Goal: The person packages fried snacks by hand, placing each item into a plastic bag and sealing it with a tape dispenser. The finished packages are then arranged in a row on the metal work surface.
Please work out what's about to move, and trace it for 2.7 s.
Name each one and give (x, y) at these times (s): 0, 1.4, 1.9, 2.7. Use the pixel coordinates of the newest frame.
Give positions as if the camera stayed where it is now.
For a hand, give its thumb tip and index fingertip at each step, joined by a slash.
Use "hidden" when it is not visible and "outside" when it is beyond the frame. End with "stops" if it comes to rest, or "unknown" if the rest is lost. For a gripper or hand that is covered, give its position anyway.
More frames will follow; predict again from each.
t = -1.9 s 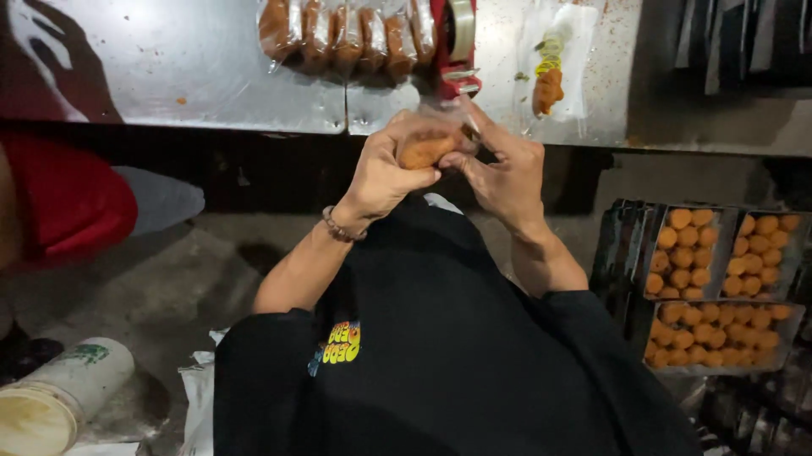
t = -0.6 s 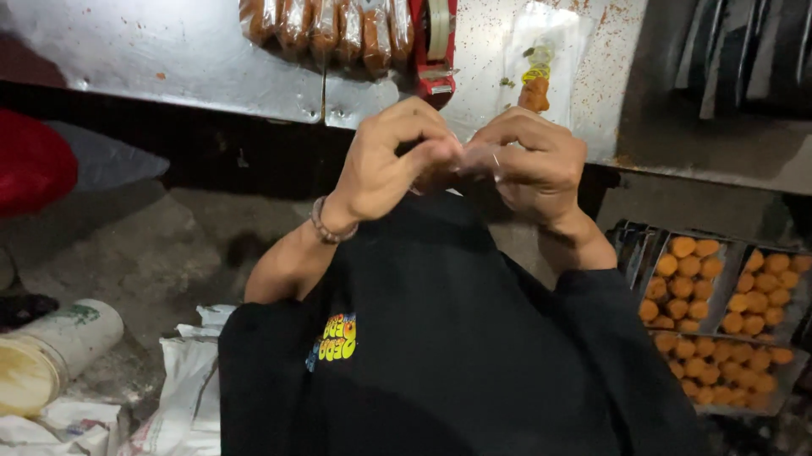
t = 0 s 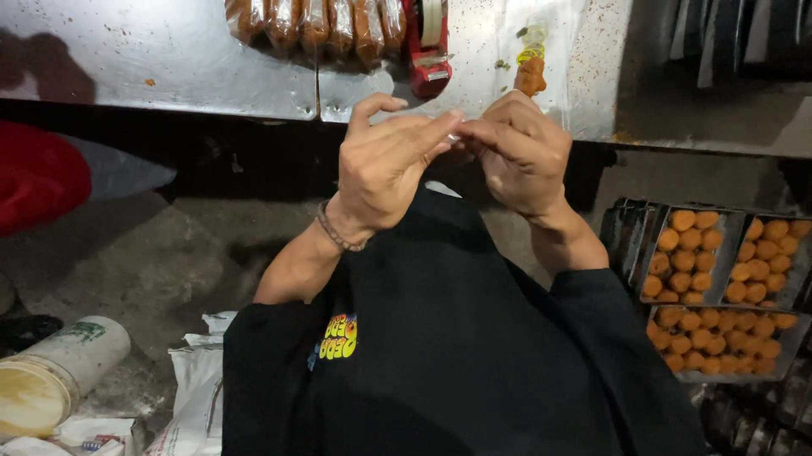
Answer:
bagged round fried snack: (454, 144) (443, 80) (419, 137) (392, 127)
left hand: (445, 145)/(454, 114) (444, 105)/(432, 97) (402, 127)/(408, 99) (371, 115)/(384, 104)
right hand: (457, 134)/(460, 123) (455, 101)/(454, 75) (456, 48)/(455, 53) (442, 93)/(443, 92)

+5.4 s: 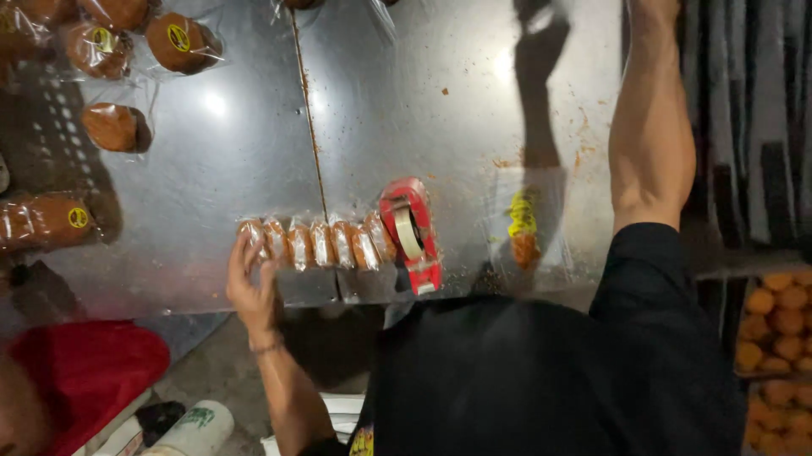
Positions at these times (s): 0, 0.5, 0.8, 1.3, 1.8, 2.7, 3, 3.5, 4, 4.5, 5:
bagged round fried snack: hidden (431, 274) (393, 359) (383, 420) (391, 455) (419, 434) (418, 441) (426, 383) (430, 314) (422, 346) (413, 334)
left hand: (265, 263)/(242, 236) (434, 290)/(388, 204) (401, 348)/(389, 305) (397, 397)/(392, 389) (378, 453)/(396, 418) (425, 412)/(416, 401) (417, 409)/(414, 408) (426, 356)/(412, 335) (428, 321)/(426, 319) (427, 350)/(406, 322) (428, 329)/(419, 285)

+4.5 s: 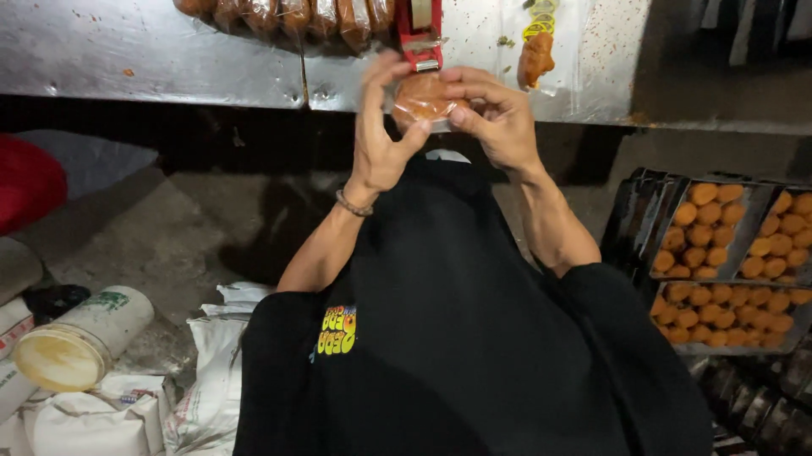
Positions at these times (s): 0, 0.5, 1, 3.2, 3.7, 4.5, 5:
bagged round fried snack: (425, 99) (402, 120) (393, 116) outside outside outside hidden
bagged round fried snack: hidden hidden hidden hidden hidden (369, 144) (417, 152)
left hand: (424, 122)/(404, 77) (416, 129)/(414, 65) (406, 126)/(417, 67) (170, 27)/outside outside (378, 170)/(374, 105) (428, 169)/(429, 134)
right hand: (452, 112)/(447, 92) (431, 22)/(430, 30) (433, 88)/(435, 88) unknown

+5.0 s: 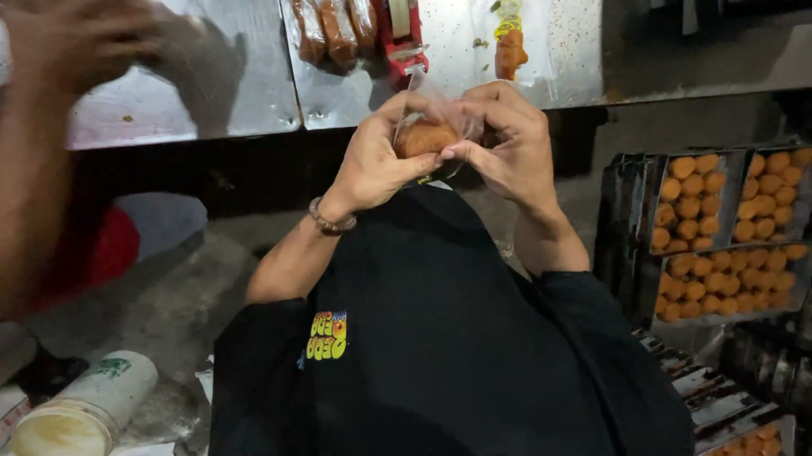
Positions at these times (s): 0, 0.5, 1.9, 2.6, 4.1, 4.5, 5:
bagged round fried snack: (426, 139) (434, 158) (451, 127) (438, 49) hidden (397, 122) (389, 132)
left hand: (438, 155)/(434, 122) (441, 114)/(454, 126) (450, 129)/(451, 118) (436, 55)/(444, 37) (399, 126)/(404, 66) (400, 120)/(396, 63) (383, 128)/(382, 84)
right hand: (441, 148)/(459, 112) (460, 159)/(462, 145) (471, 123)/(462, 120) (447, 57)/(454, 43) (426, 86)/(429, 84) (434, 88)/(433, 84) (434, 142)/(402, 115)

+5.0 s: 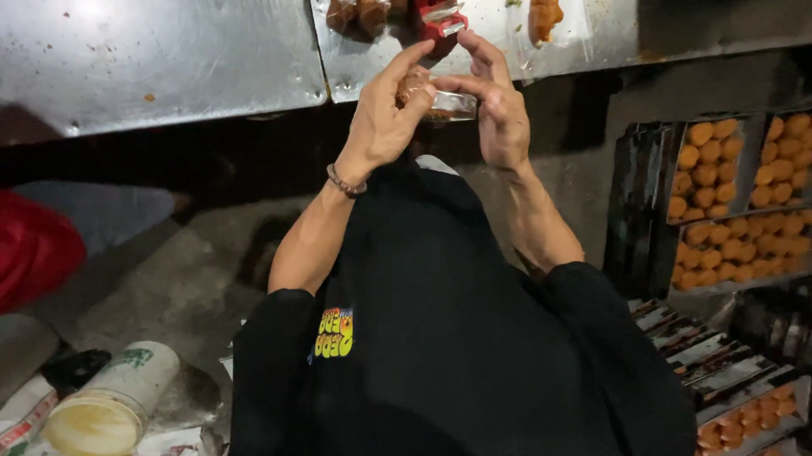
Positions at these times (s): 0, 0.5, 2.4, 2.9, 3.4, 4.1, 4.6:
bagged round fried snack: (434, 96) (419, 109) outside stops
bagged round fried snack: hidden hidden outside (420, 30) (477, 67) (486, 93) (489, 110)
left hand: (428, 92)/(426, 44) (408, 102)/(401, 51) outside (432, 83)/outside (479, 101)/(464, 13) (490, 122)/(500, 67) (484, 73)/(495, 81)
right hand: (490, 101)/(450, 76) (414, 130)/(415, 82) unknown

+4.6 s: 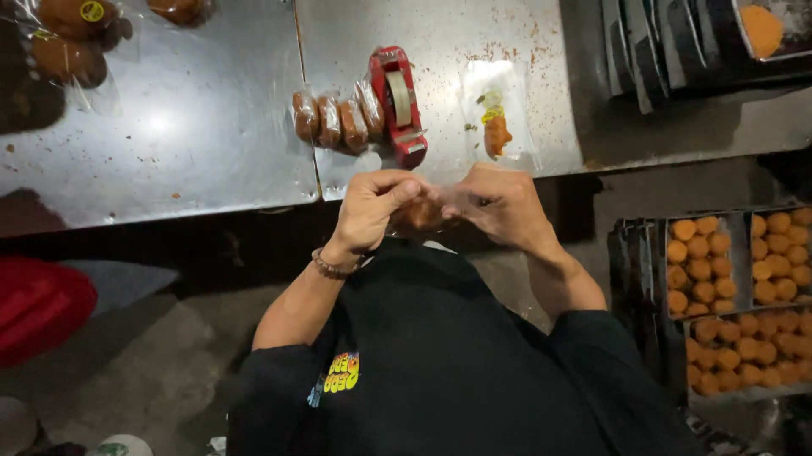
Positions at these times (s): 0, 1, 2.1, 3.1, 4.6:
bagged round fried snack: (420, 212) (456, 189) (427, 130) (412, 198) (389, 180)
left hand: (415, 185)/(426, 190) (451, 187)/(451, 159) (425, 135)/(426, 129) (400, 194)/(409, 180) (391, 181)/(382, 131)
right hand: (444, 208)/(446, 193) (475, 180)/(468, 172) (434, 136)/(439, 124) (440, 165)/(431, 164) (454, 191)/(412, 185)

